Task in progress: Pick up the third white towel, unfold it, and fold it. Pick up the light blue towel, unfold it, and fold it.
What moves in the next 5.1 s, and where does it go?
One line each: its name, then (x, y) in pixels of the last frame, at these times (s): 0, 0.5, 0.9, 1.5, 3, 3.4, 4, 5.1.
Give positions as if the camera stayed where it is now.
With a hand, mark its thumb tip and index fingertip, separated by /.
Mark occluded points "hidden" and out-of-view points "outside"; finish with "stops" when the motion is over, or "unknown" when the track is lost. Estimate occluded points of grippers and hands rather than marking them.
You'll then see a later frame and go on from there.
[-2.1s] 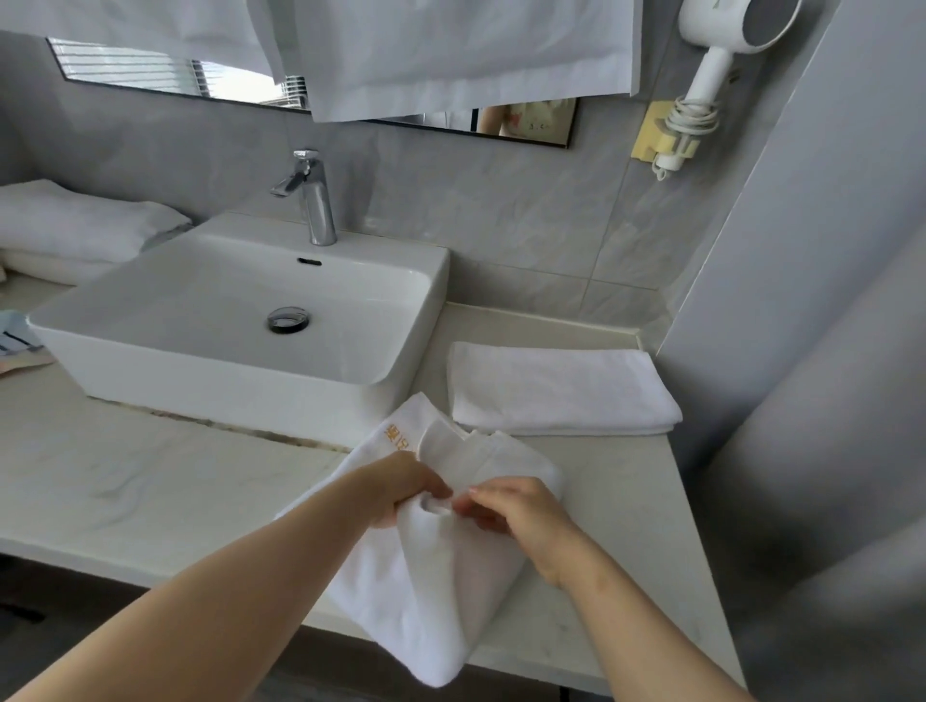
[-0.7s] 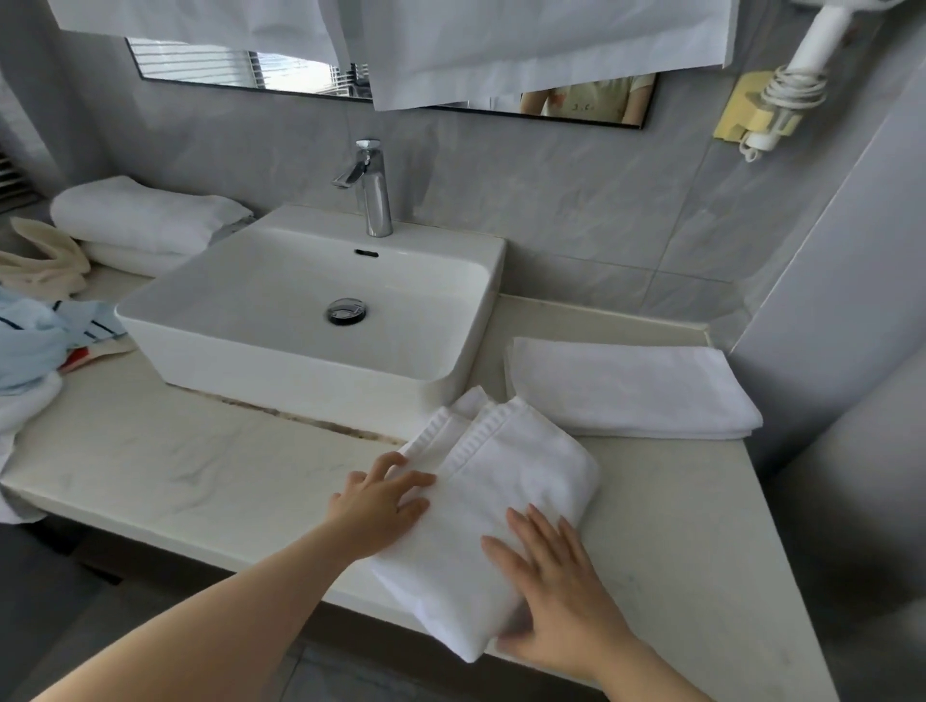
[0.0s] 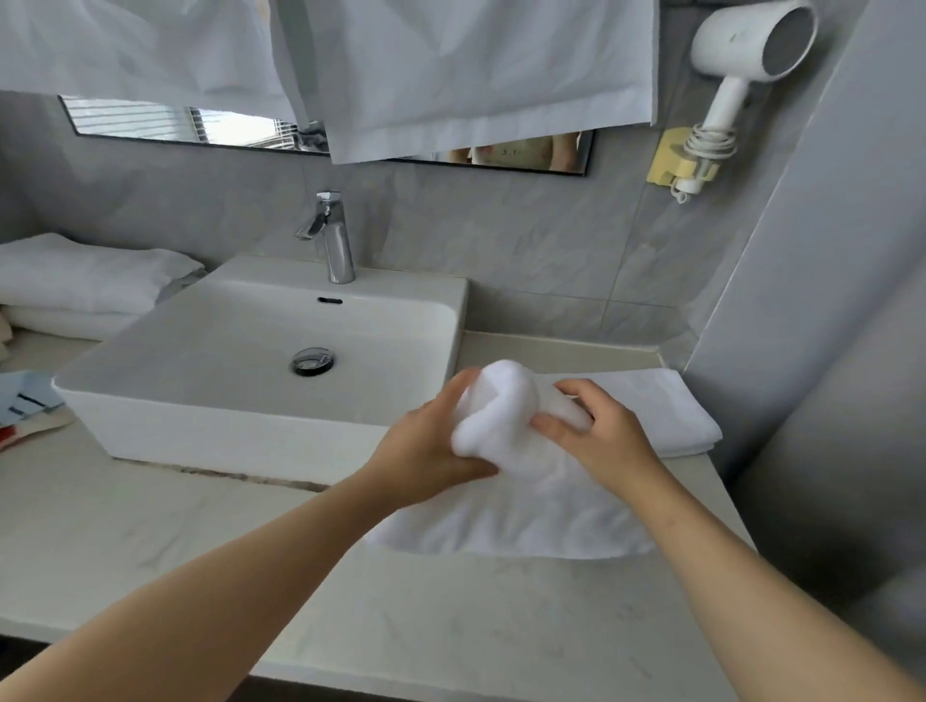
white towel with gold logo: (506, 470) (562, 418) (585, 398) (568, 423) (539, 361) (538, 353) stops
plain white folded towel: (651, 405) (651, 405) (651, 405) (651, 405) (628, 352) (626, 369) stops
left hand: (500, 460)/(478, 360) (516, 347)/(510, 361) (529, 337)/(549, 356) (534, 373)/(503, 373) (545, 343)/(526, 329) (530, 352)/(524, 338) (381, 363)/(370, 340) outside
right hand: (528, 414)/(543, 394) (662, 385)/(650, 382) (675, 359)/(641, 373) (621, 394)/(629, 390) (554, 359)/(556, 339) (566, 369)/(567, 351) (420, 370)/(410, 349) outside

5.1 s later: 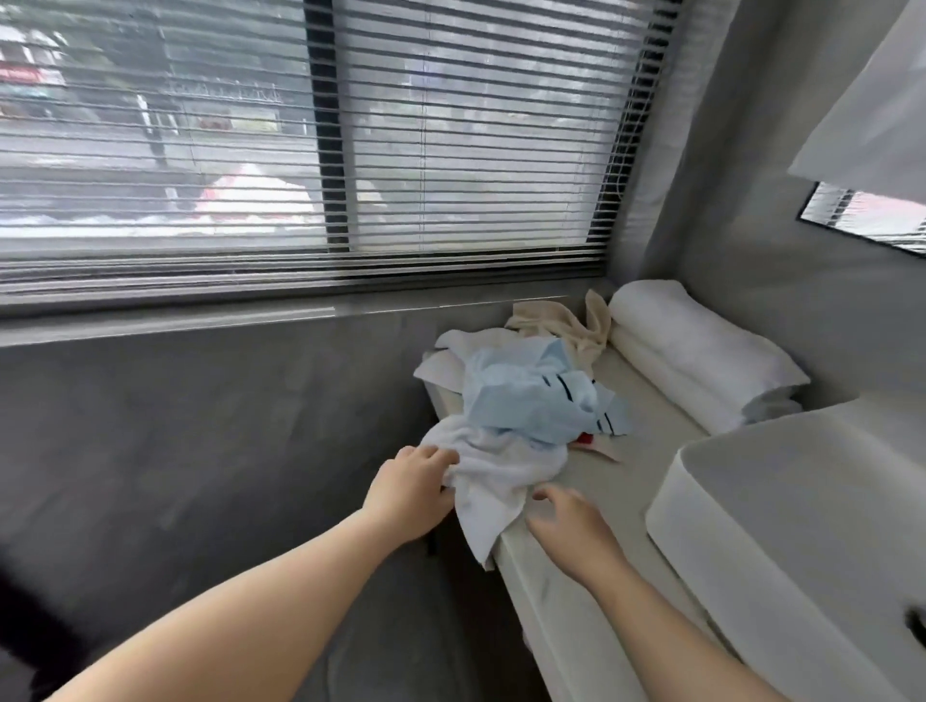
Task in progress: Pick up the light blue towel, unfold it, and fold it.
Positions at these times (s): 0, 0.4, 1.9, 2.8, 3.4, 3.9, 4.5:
light blue striped towel: (532, 394) (534, 370) (615, 399) outside outside hidden outside
left hand: (453, 476)/(459, 445) (491, 387)/(495, 362) (622, 361)/(620, 335) (685, 627)/(682, 645) outside unknown
right hand: (526, 506)/(530, 490) (526, 404)/(538, 379) (632, 388)/(652, 407) outside outside unknown

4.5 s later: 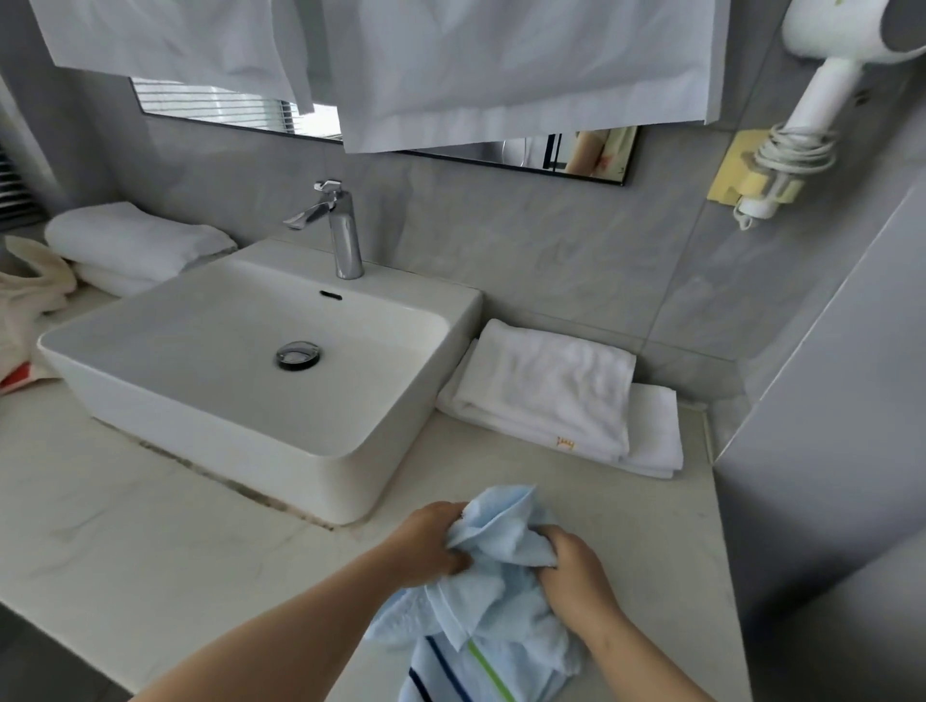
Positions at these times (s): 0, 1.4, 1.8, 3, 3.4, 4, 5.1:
light blue striped towel: (485, 593) (508, 544) (513, 563) (525, 537) (514, 560) (516, 561) (540, 421)
left hand: (464, 550)/(477, 516) (455, 442)/(459, 434) (507, 529)/(493, 466) (511, 439)/(512, 415) (478, 477)/(487, 461) (509, 498)/(497, 494) (487, 306)/(482, 308)
right hand: (531, 548)/(516, 545) (555, 495)/(548, 502) (528, 520)/(557, 482) (548, 476)/(534, 451) (532, 543)/(521, 511) (550, 510)/(556, 520) (651, 359)/(660, 354)

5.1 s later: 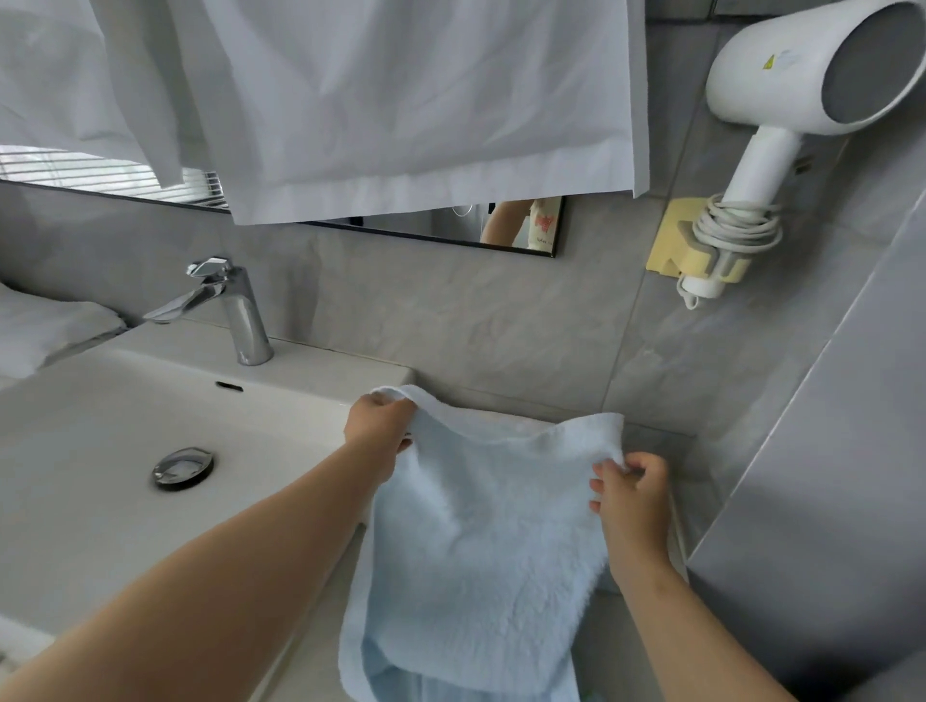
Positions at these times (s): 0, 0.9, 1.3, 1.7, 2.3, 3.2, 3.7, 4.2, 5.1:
light blue striped towel: (477, 550) (491, 636) (485, 684) (467, 661) outside outside outside outside outside
left hand: (410, 400)/(403, 403) (423, 659)/(431, 606) outside outside/(392, 696) outside outside outside outside outside
right hand: (604, 459)/(613, 455) outside/(571, 700) outside outside outside outside outside outside outside

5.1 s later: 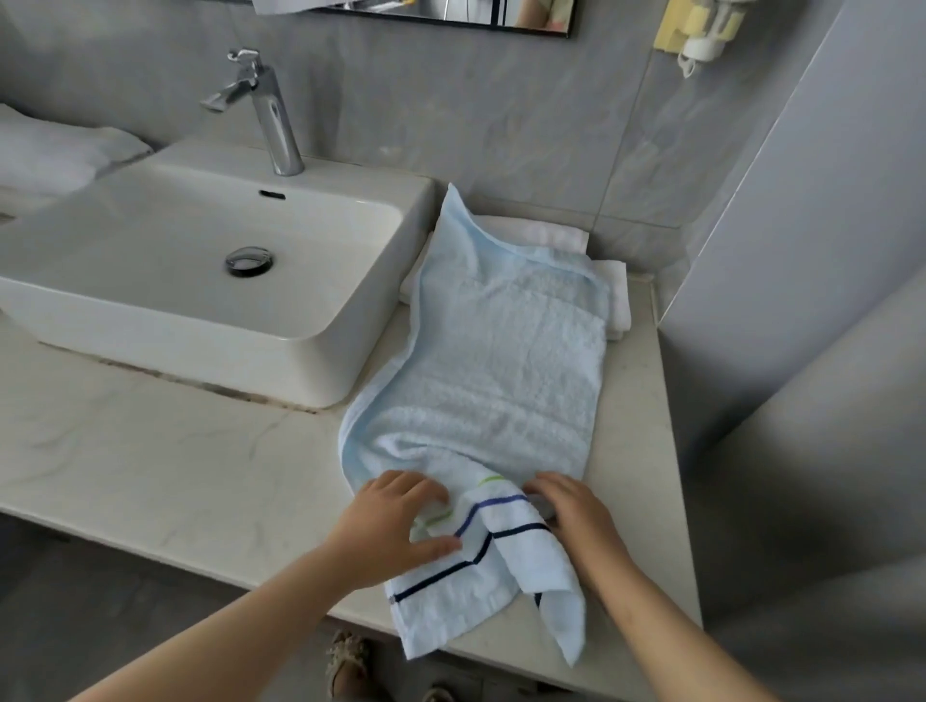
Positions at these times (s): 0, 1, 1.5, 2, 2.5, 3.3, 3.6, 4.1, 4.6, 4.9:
light blue striped towel: (489, 420) (485, 384) (488, 375) (491, 406) (493, 409) (482, 432) (484, 403) (498, 400) (505, 392) (492, 369)
left hand: (462, 544)/(446, 499) (402, 552)/(414, 511) (406, 438)/(399, 430) (413, 475)/(411, 476) (426, 441)/(425, 434) (436, 350)/(438, 323) (439, 323)/(440, 317) (441, 380)/(452, 356) (511, 341)/(498, 350) (495, 288)/(488, 285)
right hand: (523, 506)/(519, 485) (496, 504)/(503, 491) (512, 471)/(511, 472) (547, 492)/(550, 501) (557, 479)/(559, 484) (565, 362)/(592, 379) (563, 347)/(572, 351) (554, 380)/(559, 370) (564, 330)/(567, 342) (571, 292)/(584, 301)

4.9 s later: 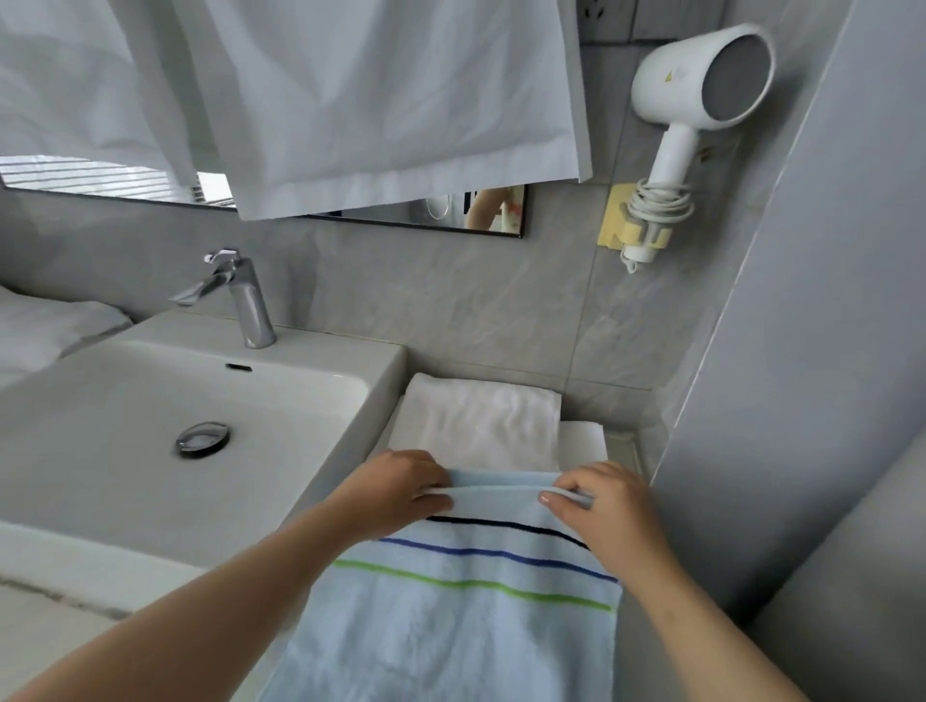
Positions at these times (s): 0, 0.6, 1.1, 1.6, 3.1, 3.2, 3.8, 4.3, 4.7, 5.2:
light blue striped towel: (456, 593) (437, 580) (442, 585) (421, 609) (450, 623) (453, 631) (447, 637) (420, 647) (433, 642) (444, 632)
left hand: (458, 488)/(451, 478) (366, 459)/(346, 449) (345, 456)/(319, 457) (297, 477)/(259, 474) (301, 471)/(291, 465) (304, 478)/(308, 469) (326, 479)/(297, 497) (295, 474)/(289, 473) (282, 459)/(276, 458) (276, 433)/(290, 433)
right hand: (540, 494)/(556, 502) (553, 479)/(570, 485) (579, 457)/(617, 489) (570, 468)/(621, 499) (623, 480)/(652, 505) (618, 485)/(652, 512) (613, 500)/(637, 521) (596, 560)/(593, 558) (606, 511)/(623, 520) (640, 491)/(658, 499)

